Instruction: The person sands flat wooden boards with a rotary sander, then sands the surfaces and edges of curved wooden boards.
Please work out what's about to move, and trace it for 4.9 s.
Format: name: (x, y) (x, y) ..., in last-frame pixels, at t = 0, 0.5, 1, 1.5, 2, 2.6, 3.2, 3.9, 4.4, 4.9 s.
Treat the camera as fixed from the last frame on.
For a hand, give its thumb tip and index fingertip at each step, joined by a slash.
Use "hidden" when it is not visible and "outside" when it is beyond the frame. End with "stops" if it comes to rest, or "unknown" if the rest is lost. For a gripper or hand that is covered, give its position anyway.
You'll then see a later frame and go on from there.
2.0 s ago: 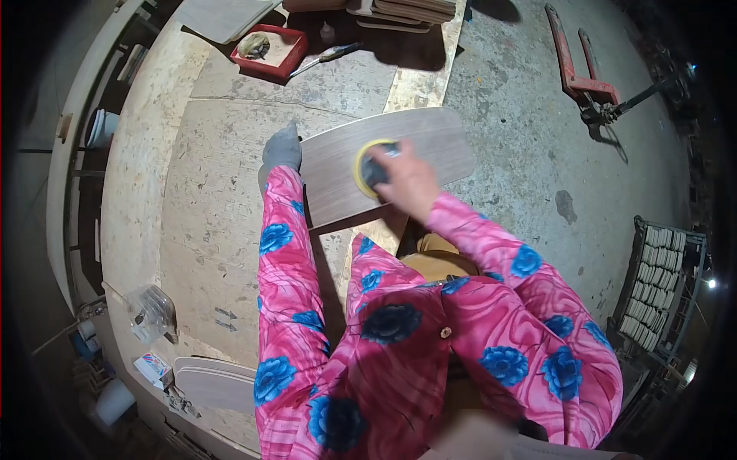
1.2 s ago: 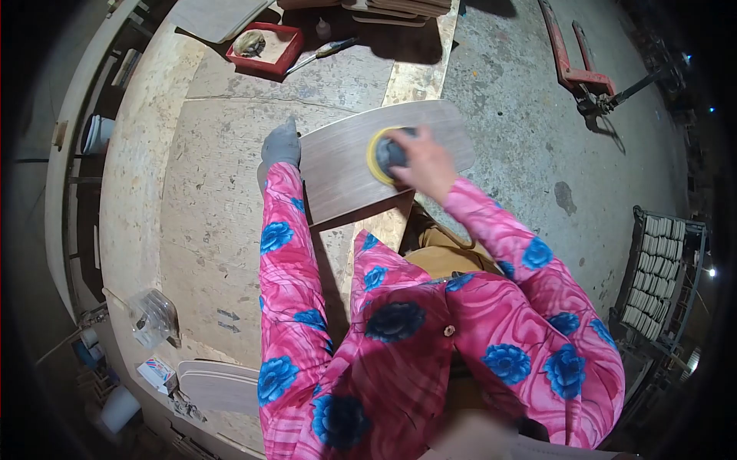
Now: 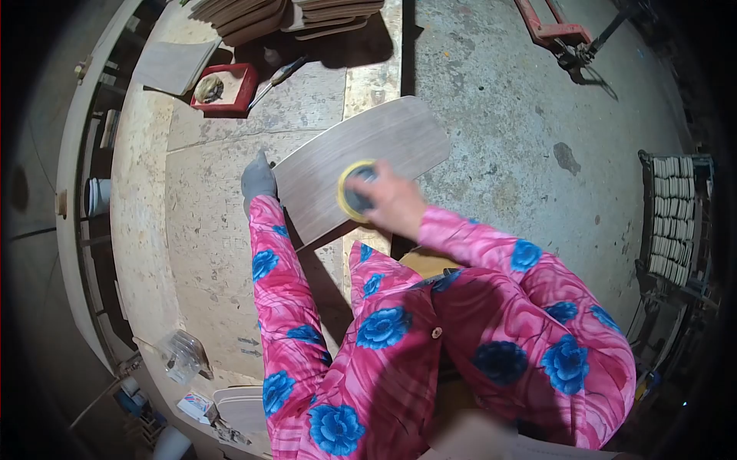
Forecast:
curved wooden board: (348, 167) (353, 170) (352, 169) (351, 170) (297, 187) (301, 185) (263, 241) (327, 199) (337, 206) (338, 206)
rotary sander with yellow pad: (362, 191) (453, 140) (361, 134) (437, 107) (436, 106) (406, 112) (476, 130) (437, 158) (351, 210) (326, 155)
left hand: (265, 164)/(262, 153) (262, 160)/(259, 160) (260, 153)/(262, 168) (260, 157)/(258, 168) (202, 197)/(211, 207) (323, 212)/(322, 211) (234, 273)/(233, 263) (281, 198)/(286, 204) (278, 228)/(275, 226) (275, 234)/(270, 225)
right hand: (369, 211)/(353, 185) (453, 137)/(460, 120) (354, 153)/(346, 122) (439, 104)/(445, 88) (437, 113)/(452, 81) (409, 126)/(416, 81) (473, 146)/(495, 111) (444, 177)/(425, 140) (365, 215)/(333, 204) (336, 155)/(319, 136)

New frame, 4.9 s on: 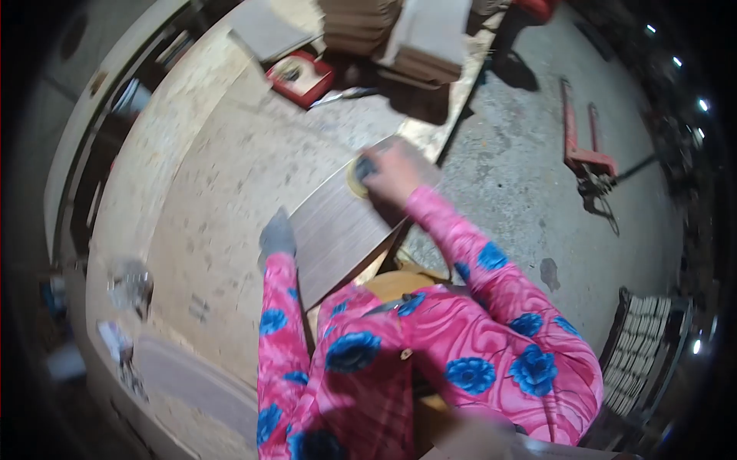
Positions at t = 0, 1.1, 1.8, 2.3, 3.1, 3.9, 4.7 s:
rotary sander with yellow pad: (365, 174) (388, 140) (383, 128) (354, 172) (395, 170) (436, 167) (440, 167)
right hand: (373, 177)/(368, 157) (391, 134)/(394, 115) (385, 125)/(389, 105) (359, 177)/(352, 150) (399, 170)/(400, 147) (437, 162)/(444, 144) (441, 160)/(450, 144)

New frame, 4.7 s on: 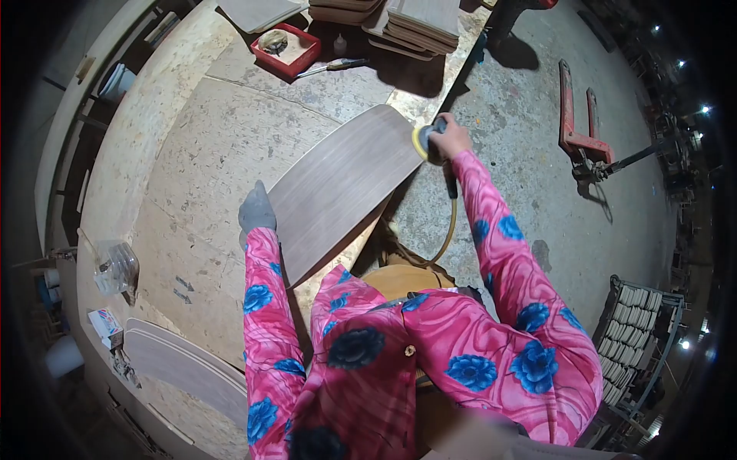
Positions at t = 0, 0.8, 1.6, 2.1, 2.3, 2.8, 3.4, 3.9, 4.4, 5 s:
curved wooden board: (336, 190) (330, 190) (337, 186) (371, 159) (382, 157) stops
rotary sander with yellow pad: (430, 140) (396, 124) (408, 114) (437, 147) (449, 140) (426, 116) (437, 116) (446, 124) (461, 134) (456, 136)
left hand: (258, 197)/(256, 183) (259, 196)/(257, 184) (278, 172)/(271, 171) (365, 119)/(356, 120) (364, 117)/(352, 119) (367, 105)/(346, 124) (366, 101)/(348, 122) (368, 100)/(350, 119) stops
right hand: (431, 133)/(441, 117) (398, 117)/(406, 97) (411, 107)/(414, 89) (437, 150)/(444, 130) (451, 142)/(462, 127) (423, 118)/(429, 101) (436, 115)/(447, 101) (450, 120)/(460, 111) (465, 131)/(477, 124) (458, 137)/(470, 125)

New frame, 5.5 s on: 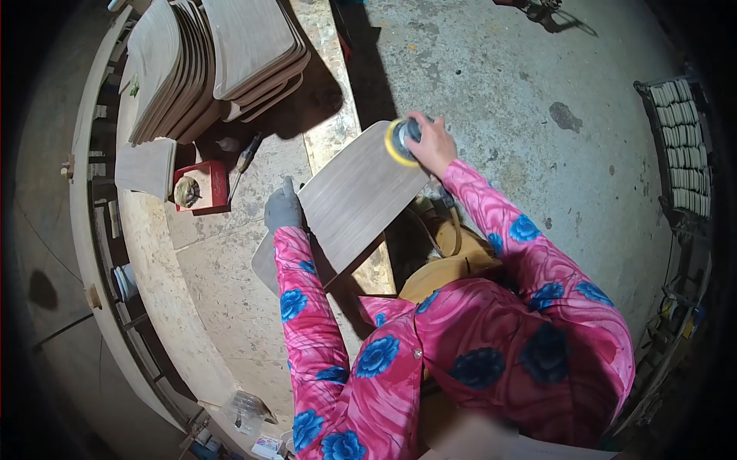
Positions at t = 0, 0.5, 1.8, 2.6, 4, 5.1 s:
rotary sander with yellow pad: (405, 140) (409, 151) (389, 116) (375, 135) (389, 108) (421, 143)
right hand: (407, 141)/(409, 118) (412, 149)/(414, 125) (391, 109)/(395, 90) (377, 132)/(378, 112) (391, 109)/(394, 88) (426, 146)/(426, 123)

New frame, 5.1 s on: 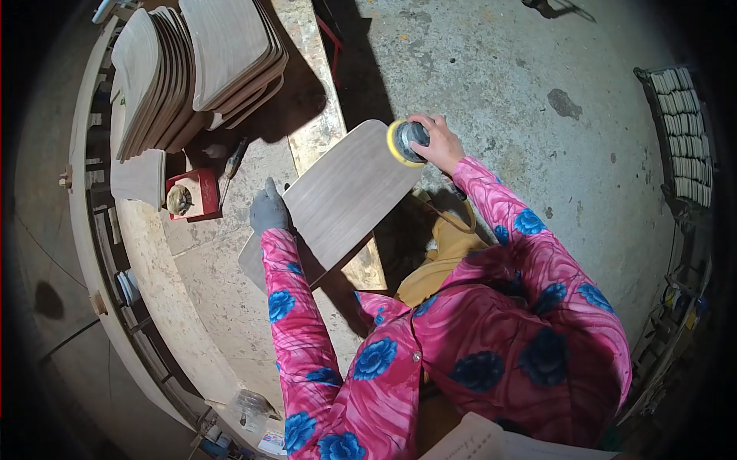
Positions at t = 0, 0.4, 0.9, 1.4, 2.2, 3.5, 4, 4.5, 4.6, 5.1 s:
curved wooden board: (334, 205) (330, 204) (337, 196) (328, 218) (272, 265) (301, 361) (263, 364) (290, 363) (296, 367) (291, 360)
rotary sander with yellow pad: (408, 141) (362, 200) (411, 135) (470, 169) (439, 259) (307, 220) (305, 224) (273, 337) (261, 349) (332, 436)
left hand: (270, 178)/(273, 197) (269, 178)/(271, 196) (271, 186)/(264, 186) (233, 225)/(248, 240) (231, 315)/(237, 319) (294, 389)/(284, 390) (267, 376)/(253, 370) (346, 410)/(336, 405) (354, 407)/(344, 404) (352, 398)/(339, 398)
right hand: (413, 144)/(412, 120) (369, 216)/(354, 195) (412, 134)/(415, 113) (467, 179)/(470, 153) (441, 269)/(431, 248) (317, 223)/(288, 223) (312, 222)/(281, 220) (283, 325)/(247, 338) (265, 342)/(234, 353) (336, 433)/(324, 441)

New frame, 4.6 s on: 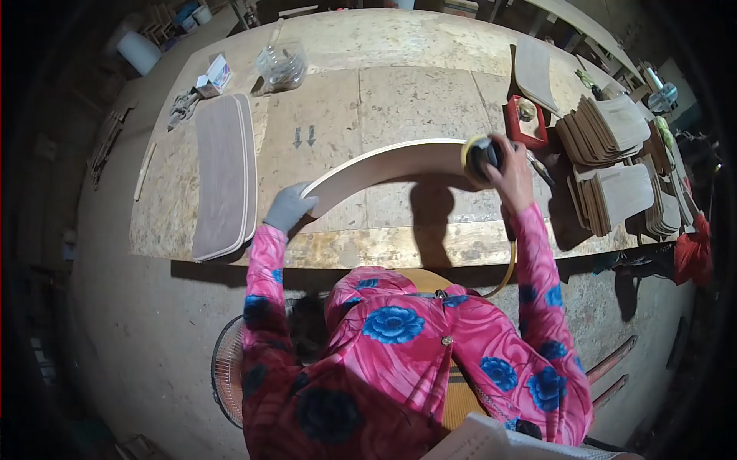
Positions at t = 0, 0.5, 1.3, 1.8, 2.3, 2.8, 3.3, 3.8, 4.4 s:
curved wooden board: (397, 161) (407, 160) (407, 158) (407, 158) (430, 160) (417, 158) (408, 152) (389, 165) (390, 171)
rotary sander with yellow pad: (483, 160) (316, 170) (318, 173) (493, 139) (352, 153) (498, 141) (346, 162) (443, 131) (352, 157)
right hand: (488, 167)/(494, 136) (319, 177)/(306, 155) (322, 180)/(312, 156) (498, 139)/(504, 123) (335, 180)/(331, 158) (495, 137)/(502, 122) (352, 179)/(344, 146) (435, 127)/(433, 108) (346, 152)/(341, 130)

